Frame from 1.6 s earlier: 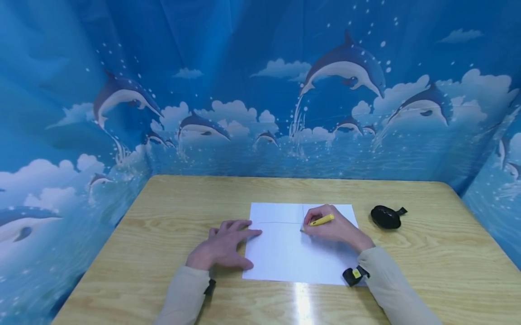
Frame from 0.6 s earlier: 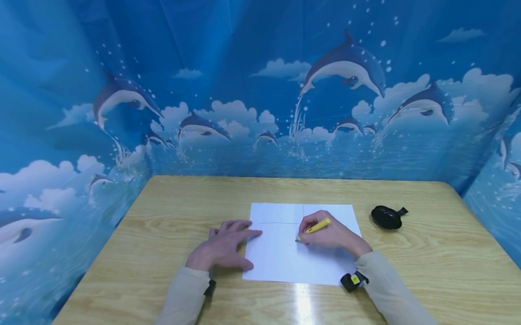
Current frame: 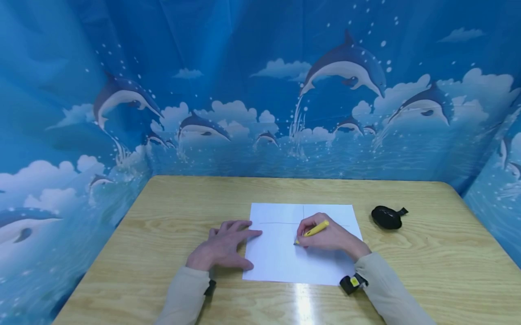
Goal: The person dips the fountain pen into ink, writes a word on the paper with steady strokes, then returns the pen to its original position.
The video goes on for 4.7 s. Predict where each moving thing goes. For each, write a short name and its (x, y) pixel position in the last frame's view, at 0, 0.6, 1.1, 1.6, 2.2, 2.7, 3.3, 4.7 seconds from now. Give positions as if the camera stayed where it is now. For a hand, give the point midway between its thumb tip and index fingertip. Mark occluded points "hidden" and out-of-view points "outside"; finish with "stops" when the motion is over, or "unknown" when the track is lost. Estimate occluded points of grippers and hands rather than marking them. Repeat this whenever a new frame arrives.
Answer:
yellow fountain pen: (313, 231) (312, 232) (311, 235) (308, 239) (305, 242) (305, 243) (300, 247) (293, 256)
right hand: (297, 244) (296, 245) (294, 248) (292, 251) (289, 255) (289, 255) (285, 262) (278, 270)

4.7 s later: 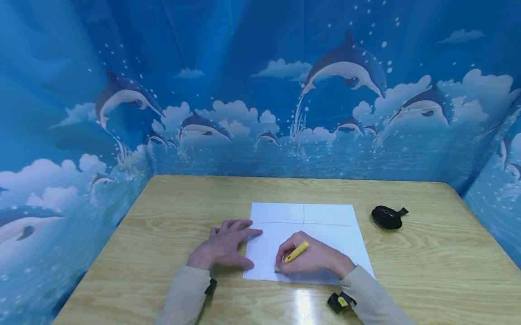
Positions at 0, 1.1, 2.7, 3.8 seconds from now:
yellow fountain pen: (293, 255) (321, 230) (322, 224) (324, 228)
right hand: (278, 270) (303, 233) (307, 225) (308, 230)

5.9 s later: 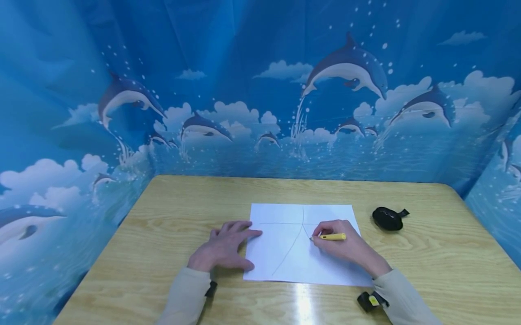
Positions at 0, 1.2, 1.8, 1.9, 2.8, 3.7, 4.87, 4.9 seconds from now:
yellow fountain pen: (329, 237) (333, 243) (336, 247) (336, 247) (340, 250) (343, 252) (348, 256) (348, 256)
right hand: (312, 240) (316, 247) (319, 251) (319, 251) (321, 255) (326, 261) (333, 270) (333, 270)

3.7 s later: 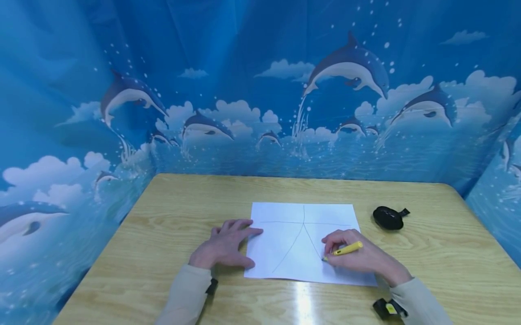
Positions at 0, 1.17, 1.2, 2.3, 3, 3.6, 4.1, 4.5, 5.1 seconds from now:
yellow fountain pen: (344, 251) (349, 255) (349, 255) (358, 237) (373, 227) (384, 229) (395, 230) (406, 232) (412, 223)
right hand: (327, 260) (334, 268) (334, 269) (340, 234) (365, 224) (383, 233) (394, 233) (406, 235) (414, 229)

